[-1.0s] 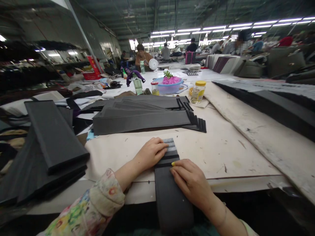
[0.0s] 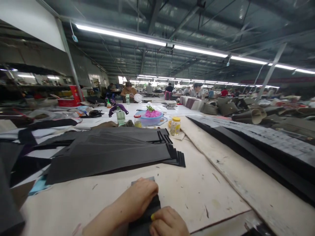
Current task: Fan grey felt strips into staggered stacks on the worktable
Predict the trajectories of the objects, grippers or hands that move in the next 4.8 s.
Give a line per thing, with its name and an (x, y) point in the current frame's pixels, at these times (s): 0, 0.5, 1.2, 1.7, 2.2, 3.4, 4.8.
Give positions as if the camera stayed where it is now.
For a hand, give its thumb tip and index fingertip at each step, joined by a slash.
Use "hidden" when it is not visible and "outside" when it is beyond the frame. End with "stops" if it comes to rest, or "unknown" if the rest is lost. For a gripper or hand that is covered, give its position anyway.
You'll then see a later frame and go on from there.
small bunch of grey felt strips: (144, 222) outside outside outside outside outside hidden
left hand: (153, 193)/(155, 198) (143, 197)/(144, 196) (150, 197)/(157, 196) (154, 207)/(158, 202) (141, 214)/(144, 200) (141, 182)/(146, 179) unknown
right hand: (157, 222)/(153, 230) (156, 229)/(150, 233) (155, 232)/(151, 234) (155, 229)/(152, 234) (149, 212)/(146, 198) (147, 209)/(143, 204) unknown

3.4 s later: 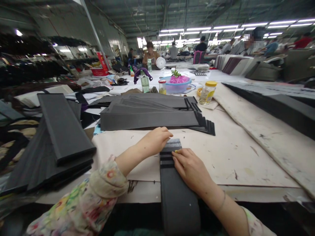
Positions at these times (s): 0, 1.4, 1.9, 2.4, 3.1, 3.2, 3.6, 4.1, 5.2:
small bunch of grey felt strips: (177, 191) hidden (168, 155) (175, 189) (177, 191) (177, 191) (177, 191) (176, 187) (176, 187)

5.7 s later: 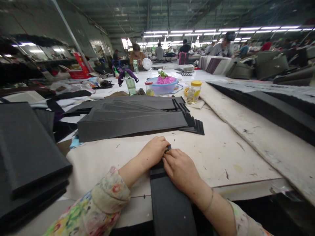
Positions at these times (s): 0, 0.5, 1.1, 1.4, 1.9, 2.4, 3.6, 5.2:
small bunch of grey felt strips: (169, 200) (169, 200) (169, 200) (170, 200) (169, 201) (163, 184) (158, 171) (270, 127)
left hand: (167, 148)/(169, 149) (164, 149)/(167, 148) (156, 152)/(161, 149) (156, 152)/(161, 151) (141, 146)/(149, 147) (166, 143)/(161, 147) (159, 139)/(163, 143) (197, 230)/(203, 195)
right hand: (165, 159)/(164, 161) (166, 160)/(164, 161) (165, 160)/(163, 160) (165, 160)/(162, 160) (164, 161)/(162, 161) (165, 160)/(162, 161) (166, 161)/(176, 140) outside

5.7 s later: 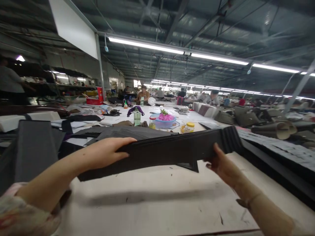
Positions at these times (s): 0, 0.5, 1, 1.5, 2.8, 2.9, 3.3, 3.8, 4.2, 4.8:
small bunch of grey felt strips: (162, 149) (148, 171) (145, 172) (142, 173) (142, 178) (140, 178) (144, 179) (138, 182) stops
thick stack of grey felt strips: (138, 133) (138, 133) (135, 147) (130, 150) (141, 163) (142, 163) (140, 166) (129, 167) stops
stack of grey felt strips: (136, 137) (136, 137) (136, 137) (136, 137) (136, 137) (136, 137) (136, 137) (133, 140) (132, 141) (130, 149)
left hand: (128, 154)/(136, 141) (133, 166)/(135, 156) (134, 165)/(134, 157) (135, 167)/(135, 156) (137, 173)/(141, 160) (138, 173)/(141, 159) (139, 176)/(140, 162) stops
right hand: (213, 147)/(203, 152) (166, 154)/(164, 154) (155, 143)/(156, 141) (143, 146)/(147, 143) (164, 159)/(159, 156) (210, 136)/(188, 138) (165, 144)/(164, 141) (148, 136)/(149, 134) (145, 142)/(149, 137) (141, 147)/(146, 147)

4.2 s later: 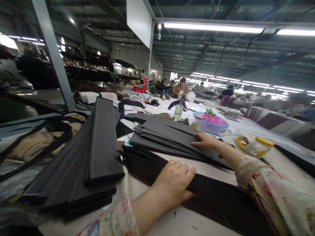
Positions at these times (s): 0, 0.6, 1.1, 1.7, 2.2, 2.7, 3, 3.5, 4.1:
small bunch of grey felt strips: (194, 198) (196, 201) (196, 203) (197, 199) (202, 206) (204, 208) (216, 209) (223, 214) hidden
thick stack of grey felt strips: (196, 182) (197, 182) (196, 185) (199, 184) (203, 186) (205, 185) (208, 189) (213, 186) hidden
stack of grey felt strips: (175, 138) (175, 147) (176, 152) (174, 150) (190, 151) (208, 175) (210, 179) (222, 178) hidden
left hand: (198, 196)/(195, 172) (198, 196)/(196, 172) (198, 196)/(195, 172) (198, 199)/(196, 175) (198, 200)/(198, 177) (202, 198)/(201, 163) (201, 198)/(198, 162) (207, 200)/(200, 159) unknown
right hand: (192, 144)/(194, 138) (189, 149)/(192, 150) (180, 149)/(183, 156) (191, 158)/(188, 158) (220, 171)/(204, 156) (216, 179)/(206, 161) (208, 196)/(204, 165) outside outside/(312, 196)

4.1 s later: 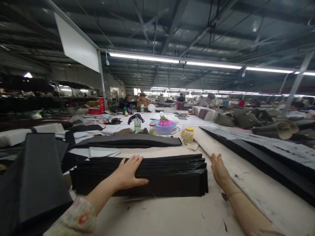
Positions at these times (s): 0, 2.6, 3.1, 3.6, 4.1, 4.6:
small bunch of grey felt strips: hidden (175, 188) (173, 187) (160, 190) (154, 182) (156, 182)
thick stack of grey felt strips: hidden (172, 173) (170, 173) (159, 175) (154, 166) (155, 166)
stack of grey felt strips: hidden (170, 164) (168, 164) (158, 164) (154, 157) (154, 158)
right hand: (213, 156)/(202, 152) (182, 187)/(175, 158) (190, 185)/(180, 157) (181, 194)/(171, 162) (171, 178)/(167, 153) (167, 182)/(165, 164)

